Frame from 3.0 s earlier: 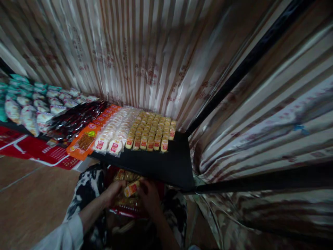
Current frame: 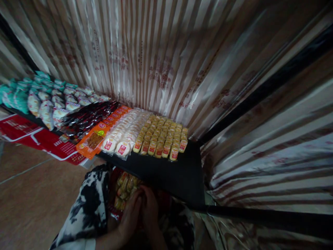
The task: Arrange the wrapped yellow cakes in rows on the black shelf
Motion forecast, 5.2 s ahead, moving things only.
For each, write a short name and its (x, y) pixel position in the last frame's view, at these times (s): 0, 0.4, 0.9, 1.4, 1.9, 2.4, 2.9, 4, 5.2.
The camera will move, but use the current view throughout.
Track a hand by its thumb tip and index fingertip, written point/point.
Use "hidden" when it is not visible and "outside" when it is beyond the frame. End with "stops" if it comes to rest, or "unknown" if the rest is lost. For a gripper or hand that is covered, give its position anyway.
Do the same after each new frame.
wrapped yellow cake: hidden hidden hidden (132, 185) (149, 181) (167, 172) (188, 156) (183, 150) (182, 149)
right hand: (143, 198)/(139, 188) (128, 192)/(125, 184) (133, 187)/(130, 184) (137, 200)/(135, 187) (155, 189)/(153, 178) (171, 181)/(170, 175) (188, 162)/(188, 159) (186, 154)/(187, 149) (134, 186)/(132, 182)

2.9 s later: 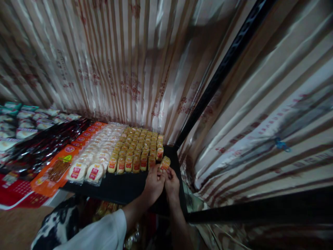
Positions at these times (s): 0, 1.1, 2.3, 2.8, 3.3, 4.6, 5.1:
wrapped yellow cake: (165, 164) (160, 158) stops
wrapped yellow cake: hidden hidden hidden hidden (117, 222) (161, 164) (159, 164)
left hand: (163, 175)/(162, 165) (168, 169)/(167, 162) unknown
right hand: (164, 170)/(165, 167) (162, 162)/(164, 156) (114, 213)/(112, 209) (114, 209)/(112, 211) (118, 222)/(118, 218) (162, 168)/(164, 163) (160, 167)/(162, 162)

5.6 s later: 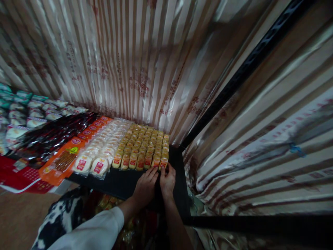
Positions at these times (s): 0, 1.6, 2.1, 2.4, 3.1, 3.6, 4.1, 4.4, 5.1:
wrapped yellow cake: hidden hidden hidden (117, 210) (121, 214) (140, 194) (167, 171) (164, 167) (163, 165)

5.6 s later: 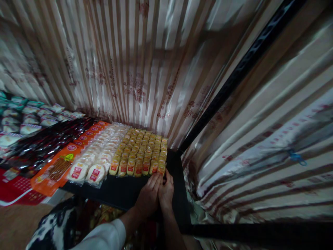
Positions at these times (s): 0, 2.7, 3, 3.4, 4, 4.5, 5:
wrapped yellow cake: hidden (121, 221) (125, 226) (148, 203) (154, 175) stops
right hand: (162, 177)/(164, 168) (130, 229)/(124, 221) (133, 224)/(131, 217) (148, 213)/(149, 203) (156, 180)/(158, 172) (160, 182)/(160, 176) (162, 182)/(159, 176)

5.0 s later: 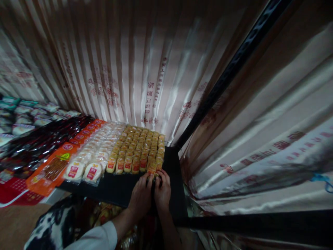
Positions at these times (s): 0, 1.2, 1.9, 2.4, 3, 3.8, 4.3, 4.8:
wrapped yellow cake: hidden hidden hidden (106, 230) (113, 219) (140, 174) (143, 170) (144, 170)
left hand: (149, 188)/(153, 175) (95, 226)/(100, 221) (95, 220)/(99, 209) (102, 233)/(108, 211) (115, 226)/(119, 205) (135, 178)/(136, 173) (138, 170)/(139, 166) (140, 172)/(141, 171)
right hand: (159, 177)/(156, 171) (108, 235)/(103, 234) (110, 226)/(108, 226) (109, 236)/(110, 230) (119, 233)/(120, 221) (150, 180)/(148, 172) (153, 179)/(151, 170) (154, 181)/(151, 170)

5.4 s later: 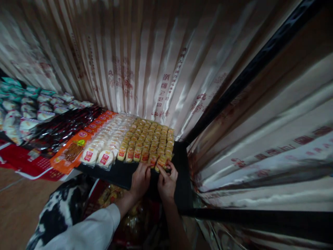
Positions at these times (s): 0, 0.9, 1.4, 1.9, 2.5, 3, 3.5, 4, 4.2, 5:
wrapped yellow cake: hidden hidden hidden hidden (124, 207) (120, 218) (131, 202) (144, 189) (143, 174) (144, 160)
right hand: (163, 174)/(157, 165) (134, 204)/(130, 196) (123, 213)/(117, 210) (125, 210)/(121, 207) (131, 207)/(130, 202) (129, 219)/(127, 208) (136, 212)/(137, 198) (143, 195)/(148, 184) (145, 182)/(149, 171) (150, 176)/(151, 165)

